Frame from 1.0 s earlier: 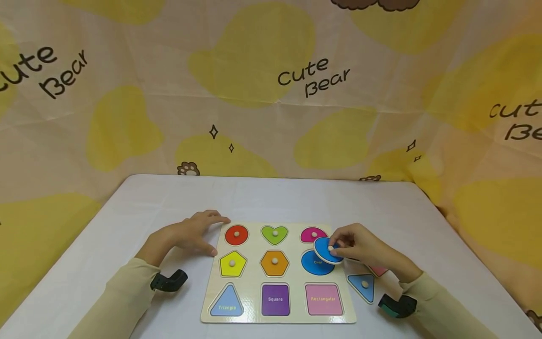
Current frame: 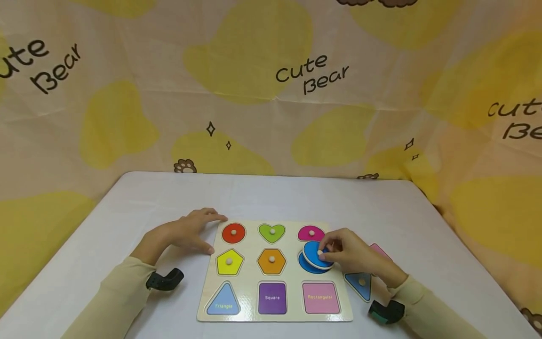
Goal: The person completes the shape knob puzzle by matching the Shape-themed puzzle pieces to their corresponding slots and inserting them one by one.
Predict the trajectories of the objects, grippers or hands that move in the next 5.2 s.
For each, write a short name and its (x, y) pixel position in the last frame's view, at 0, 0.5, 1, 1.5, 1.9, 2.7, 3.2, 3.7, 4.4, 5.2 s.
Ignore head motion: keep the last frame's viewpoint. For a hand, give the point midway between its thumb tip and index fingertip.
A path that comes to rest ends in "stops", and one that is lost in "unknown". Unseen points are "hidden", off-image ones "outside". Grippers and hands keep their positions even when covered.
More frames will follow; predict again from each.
right hand: (317, 257) (315, 259) (313, 261) (312, 262) (312, 263) (331, 260) (337, 263) (351, 272) (362, 281) (359, 283)

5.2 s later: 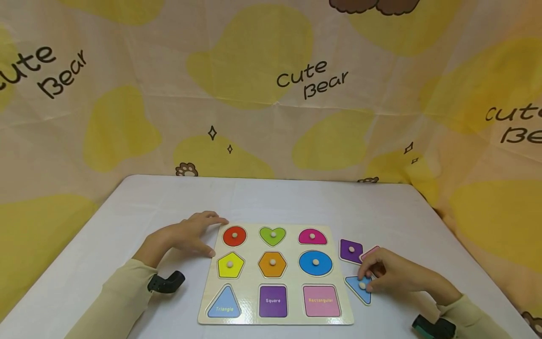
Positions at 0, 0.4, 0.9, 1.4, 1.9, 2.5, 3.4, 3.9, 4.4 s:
light blue triangle puzzle piece: (361, 286) (361, 286) (362, 282) (353, 273) (341, 267) (322, 267) (288, 279) (274, 278) (255, 283)
right hand: (360, 285) (360, 287) (361, 282) (353, 274) (339, 269) (321, 271) (287, 281) (271, 281) (253, 285)

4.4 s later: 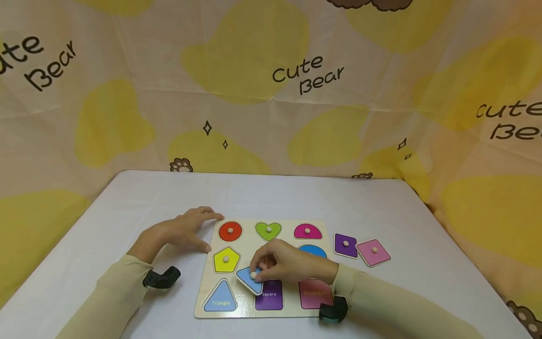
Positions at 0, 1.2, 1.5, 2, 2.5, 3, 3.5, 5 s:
light blue triangle puzzle piece: (252, 278) (221, 298) stops
right hand: (249, 280) (216, 299) (215, 300) (216, 298) (235, 285) (269, 268) (293, 250) (344, 243)

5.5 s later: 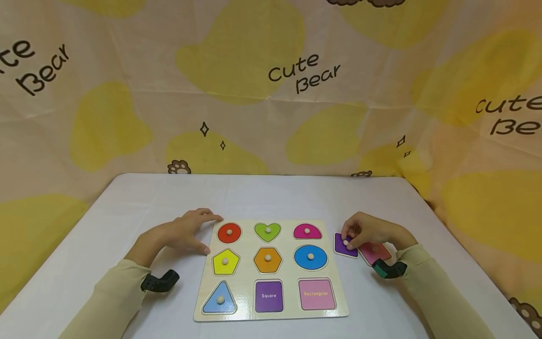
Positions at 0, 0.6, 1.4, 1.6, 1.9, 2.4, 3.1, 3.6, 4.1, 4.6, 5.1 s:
purple square puzzle piece: (346, 245) (342, 239) (330, 236) (325, 235) (317, 240) (312, 246) (297, 262) (284, 274) (270, 285) (269, 291) (268, 294)
right hand: (342, 246) (338, 240) (325, 235) (322, 236) (315, 240) (307, 246) (294, 263) (280, 275) (266, 286) (265, 292) (264, 296)

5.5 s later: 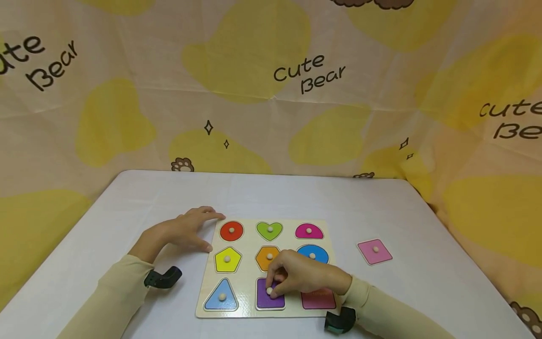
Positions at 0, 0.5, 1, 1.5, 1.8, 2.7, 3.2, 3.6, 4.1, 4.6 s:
right hand: (266, 296) (265, 296) (263, 292) (268, 273) (284, 262) (331, 236) (353, 235) (368, 245) (373, 251) (372, 252)

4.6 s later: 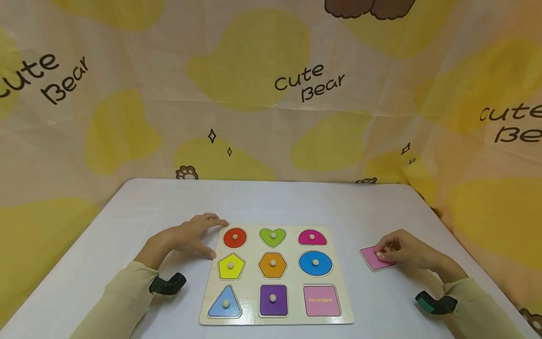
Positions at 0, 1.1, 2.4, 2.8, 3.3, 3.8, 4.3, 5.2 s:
pink rectangle puzzle piece: (379, 257) (362, 265) (337, 280) (333, 285) (326, 294) (323, 297) stops
right hand: (375, 257) (357, 263) (333, 280) (329, 285) (322, 294) (320, 298) (317, 300) (315, 299)

